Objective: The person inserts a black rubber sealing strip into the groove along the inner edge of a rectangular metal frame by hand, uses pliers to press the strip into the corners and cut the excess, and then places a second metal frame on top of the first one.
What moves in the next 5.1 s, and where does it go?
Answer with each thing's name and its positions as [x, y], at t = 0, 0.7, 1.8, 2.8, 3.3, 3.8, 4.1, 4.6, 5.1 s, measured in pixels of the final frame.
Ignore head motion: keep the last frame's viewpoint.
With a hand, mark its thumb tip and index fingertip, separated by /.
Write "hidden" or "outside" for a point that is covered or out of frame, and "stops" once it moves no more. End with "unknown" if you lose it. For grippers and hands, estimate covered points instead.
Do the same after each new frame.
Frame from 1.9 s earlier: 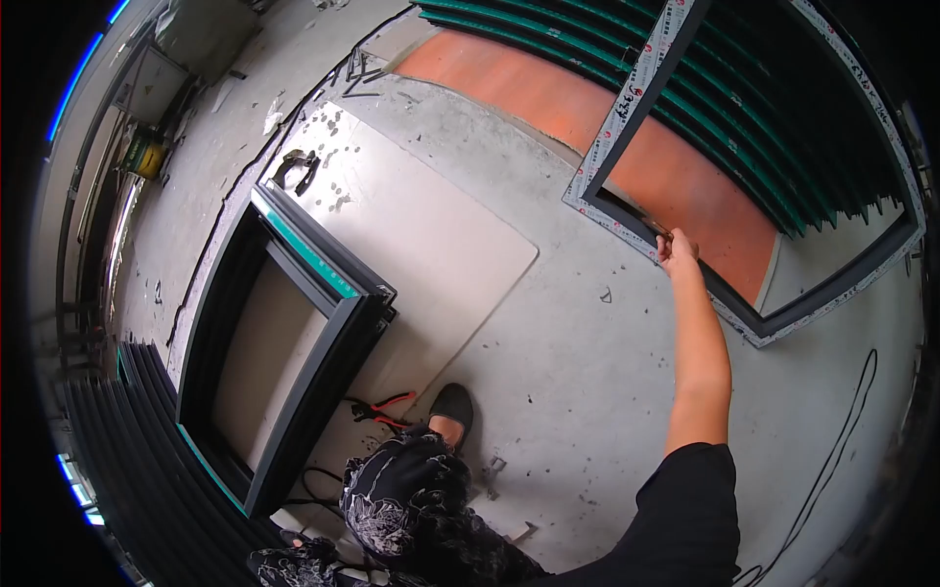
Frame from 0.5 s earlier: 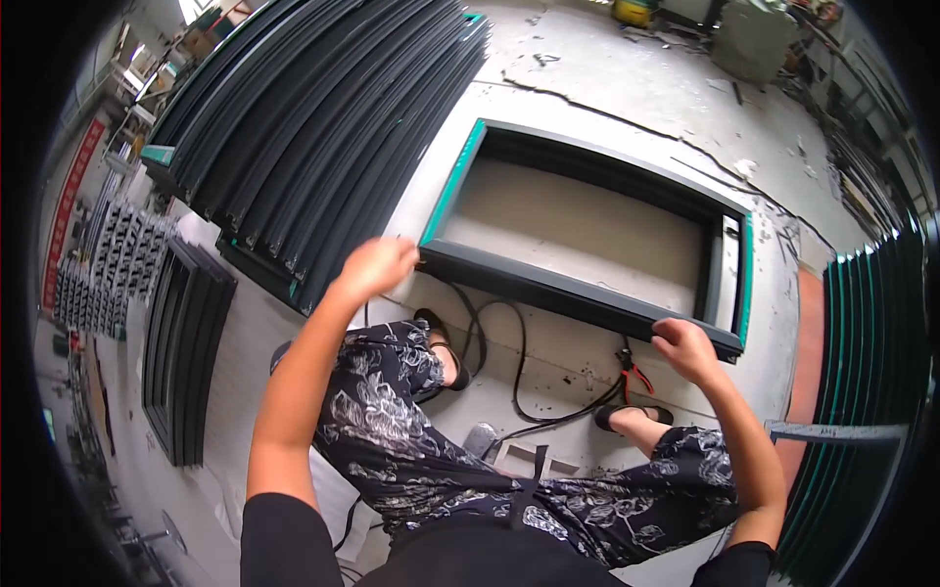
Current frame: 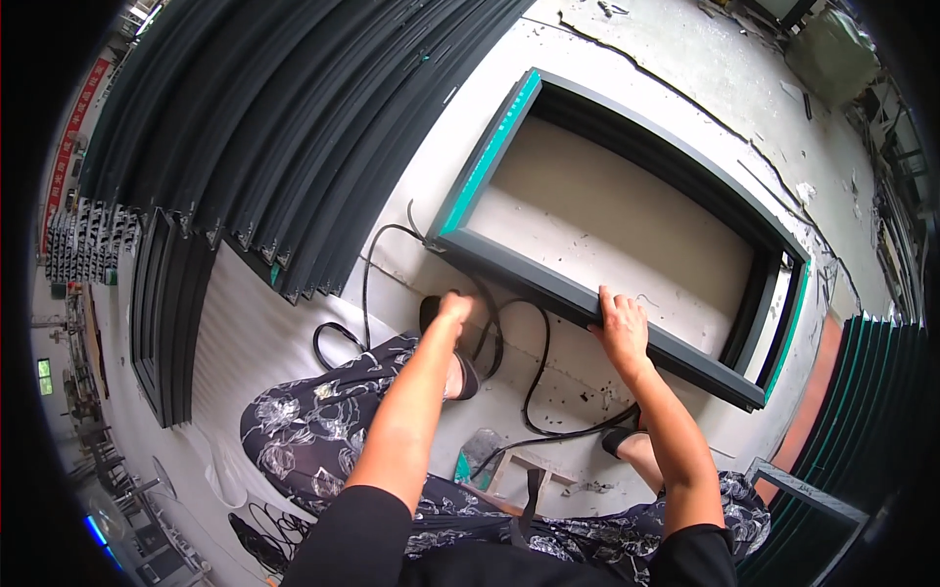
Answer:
dark metal frame with green tape: [624, 235] [641, 245] stops
black rubber sealing strip: [492, 338] [557, 369] outside [339, 414] [381, 257] [567, 467] [613, 409] [585, 398] [476, 249]
left hand: [466, 292]/[459, 295] [606, 433]/[606, 428] [202, 152]/[245, 142] [186, 364]/[189, 363] unknown
right hand: [593, 327]/[602, 285] [580, 387]/[584, 390] [650, 469]/[644, 470] [848, 309]/[832, 310] [680, 385]/[667, 389] [590, 452]/[585, 447] [621, 445]/[613, 429] [552, 488]/[544, 469] [548, 425]/[546, 431]

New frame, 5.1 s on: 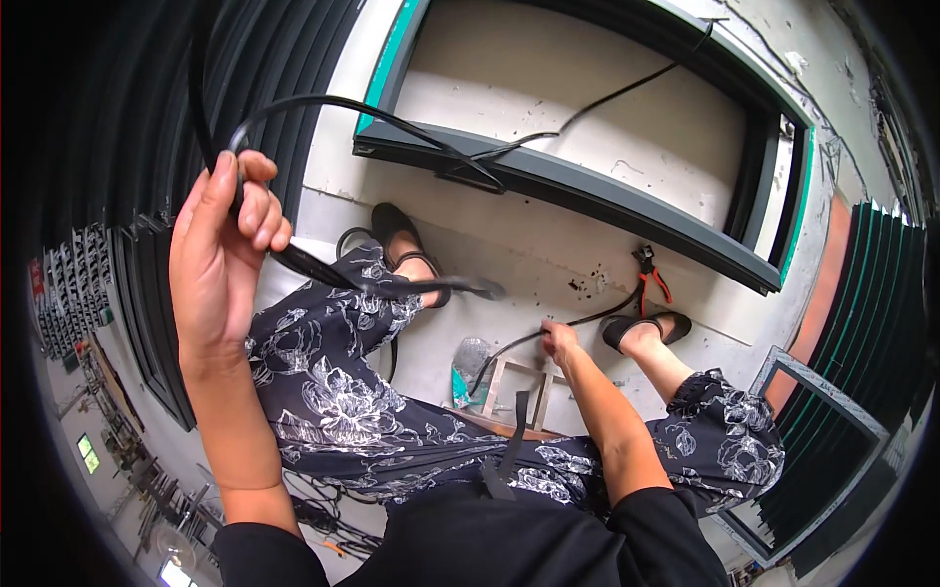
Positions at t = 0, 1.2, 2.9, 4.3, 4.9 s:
black rubber sealing strip: [397, 132] [538, 376] [472, 358] [514, 341] [453, 305]
orange-handled pliers: [648, 274] [648, 274] [648, 274] [532, 424] [447, 467]
left hand: [220, 157]/[268, 165] [470, 385]/[468, 380] [373, 226]/[388, 231] [477, 368]/[475, 352] [432, 338]/[447, 328]
right hand: [541, 320]/[541, 326] [594, 369]/[586, 354] [535, 380]/[539, 376] [554, 410]/[546, 352] [504, 429]/[493, 373]

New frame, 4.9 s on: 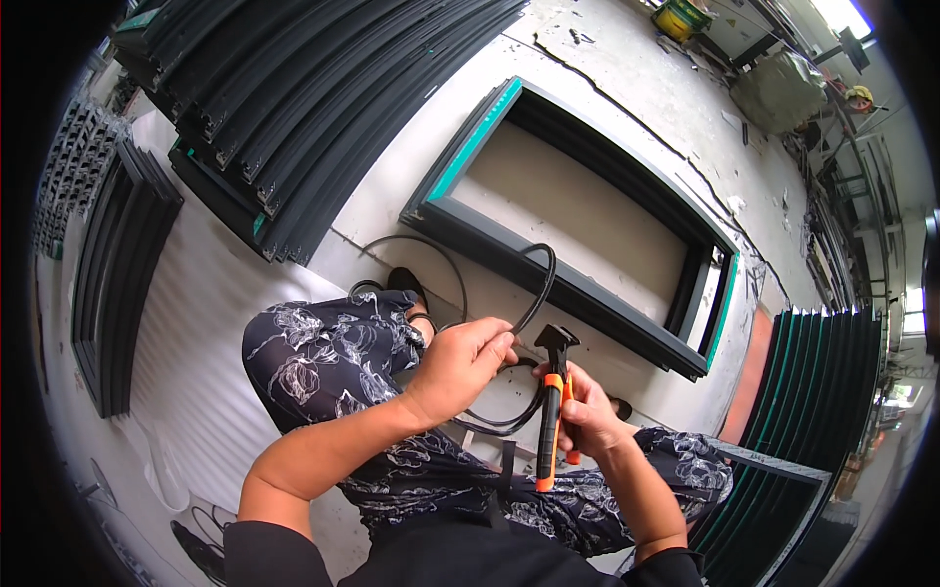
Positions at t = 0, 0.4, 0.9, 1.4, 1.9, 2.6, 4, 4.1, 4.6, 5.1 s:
black rubber sealing strip: [529, 320] [485, 319] [517, 321] [529, 350] [532, 352] [490, 338] [441, 364] [442, 371] [460, 353] [463, 355]
orange-handled pliers: [555, 396] [491, 388] [534, 402] [538, 392] [541, 388] [535, 355] [545, 357] stops
left hand: [511, 340]/[515, 339] [482, 329]/[487, 337] [499, 340]/[500, 341] [509, 367]/[506, 359] [508, 369]/[505, 362] [464, 276]/[468, 278] [378, 302]/[387, 301] [387, 298]/[393, 297] [435, 317]/[436, 313] [443, 313]/[444, 312]
right hand: [561, 401]/[539, 376] [490, 383]/[484, 380] [537, 418]/[526, 374] [527, 418]/[532, 393] [532, 406]/[537, 376] [533, 364]/[541, 349] [522, 337]/[516, 316] [508, 339]/[499, 314] [483, 335]/[486, 309] [472, 362]/[473, 362]

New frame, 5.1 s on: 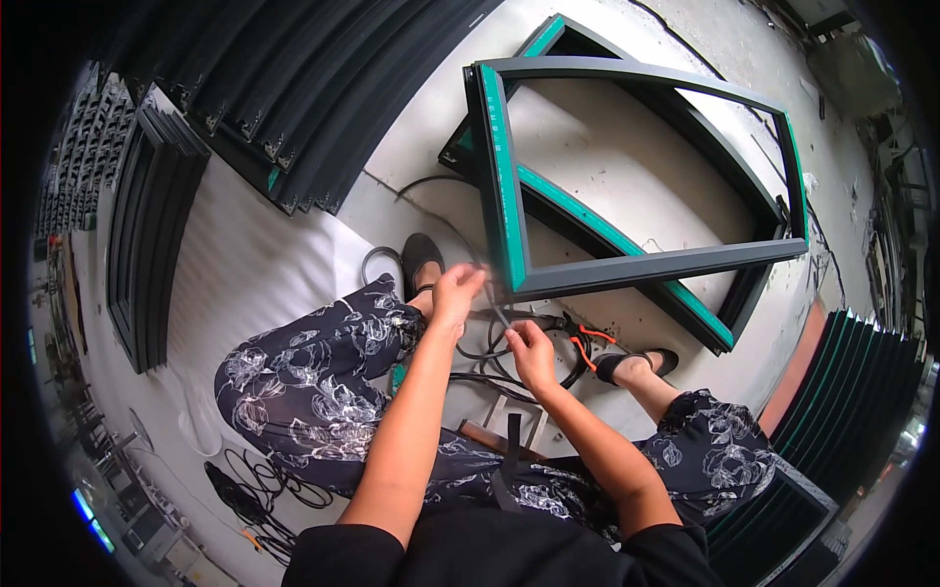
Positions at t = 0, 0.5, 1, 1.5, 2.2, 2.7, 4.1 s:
black rubber sealing strip: [499, 323] [496, 346] [496, 349] [498, 349] [499, 342] stops
left hand: [480, 274]/[481, 271] [481, 285]/[482, 272] [484, 279]/[478, 277] [492, 295]/[493, 293] [462, 231]/[460, 227] [479, 205]/[473, 201] [481, 206]/[482, 215]
right hand: [509, 332]/[511, 332] [506, 340]/[509, 341] [508, 340]/[510, 342] [512, 338]/[515, 339] [525, 327]/[531, 325] [523, 333]/[529, 329] [521, 338]/[527, 335]

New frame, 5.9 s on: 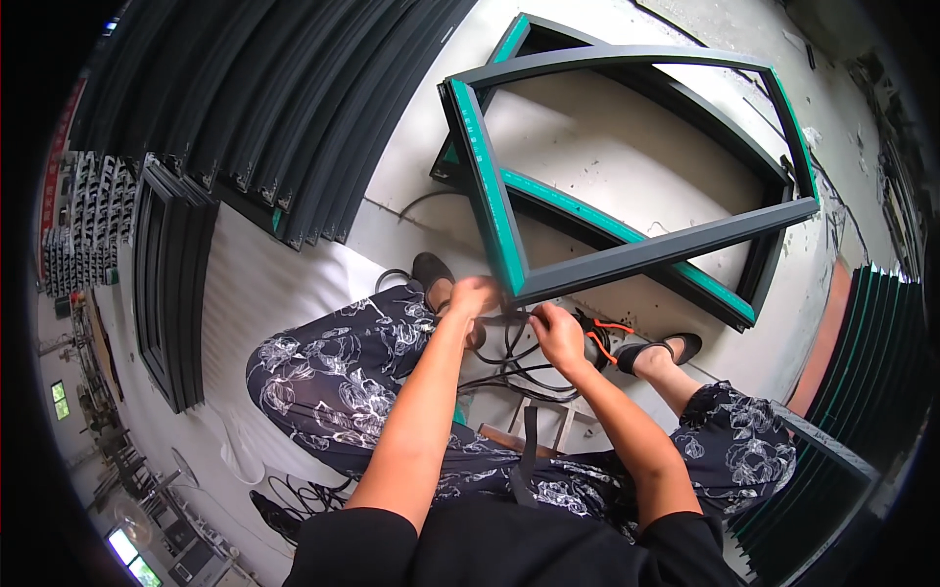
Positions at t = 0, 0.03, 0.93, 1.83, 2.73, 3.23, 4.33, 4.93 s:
dark metal frame with green tape: [634, 161] [634, 161] [640, 162] [624, 144] stops
black rubber sealing strip: [514, 340] [516, 343] [520, 344] [539, 335] [551, 307] [561, 306] [563, 309] [573, 314]
left hand: [493, 282]/[497, 284] [496, 283]/[500, 285] [512, 307]/[512, 303] [456, 251]/[457, 251] [467, 257]/[462, 250] [477, 258]/[477, 252] [494, 255]/[491, 247] [519, 254]/[514, 243]
right hand: [533, 318]/[539, 313] [535, 317]/[542, 313] [541, 308]/[545, 302] [809, 266]/[813, 251] [756, 250]/[761, 250] [765, 258]/[768, 262] [748, 238]/[757, 247] [744, 245]/[751, 254]

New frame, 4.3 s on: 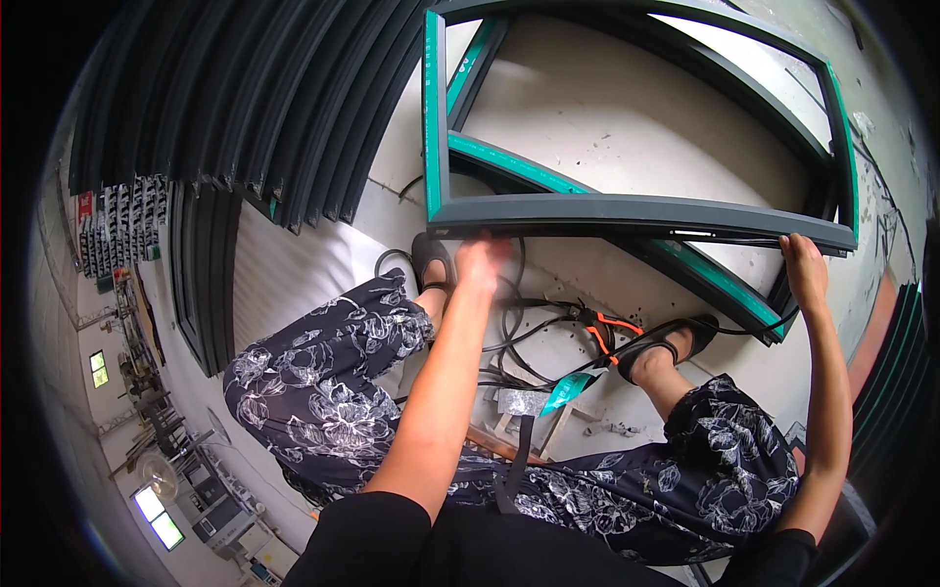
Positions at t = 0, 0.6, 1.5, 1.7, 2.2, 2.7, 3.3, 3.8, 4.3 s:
black rubber sealing strip: [558, 308] [569, 315] [590, 314] [581, 312] [556, 313] [545, 314] [553, 316] [567, 309] [554, 310]
left hand: [491, 242]/[488, 233] [517, 242]/[513, 229] [560, 241]/[556, 229] [563, 236]/[557, 226] [507, 241]/[504, 232] [457, 243]/[458, 238] [518, 243]/[517, 233] [544, 238]/[538, 225] [534, 242]/[535, 234]
right hand: [785, 240]/[794, 252] [779, 248]/[786, 259] [774, 257]/[781, 257] [774, 254]/[781, 246] [760, 236]/[754, 211] stops

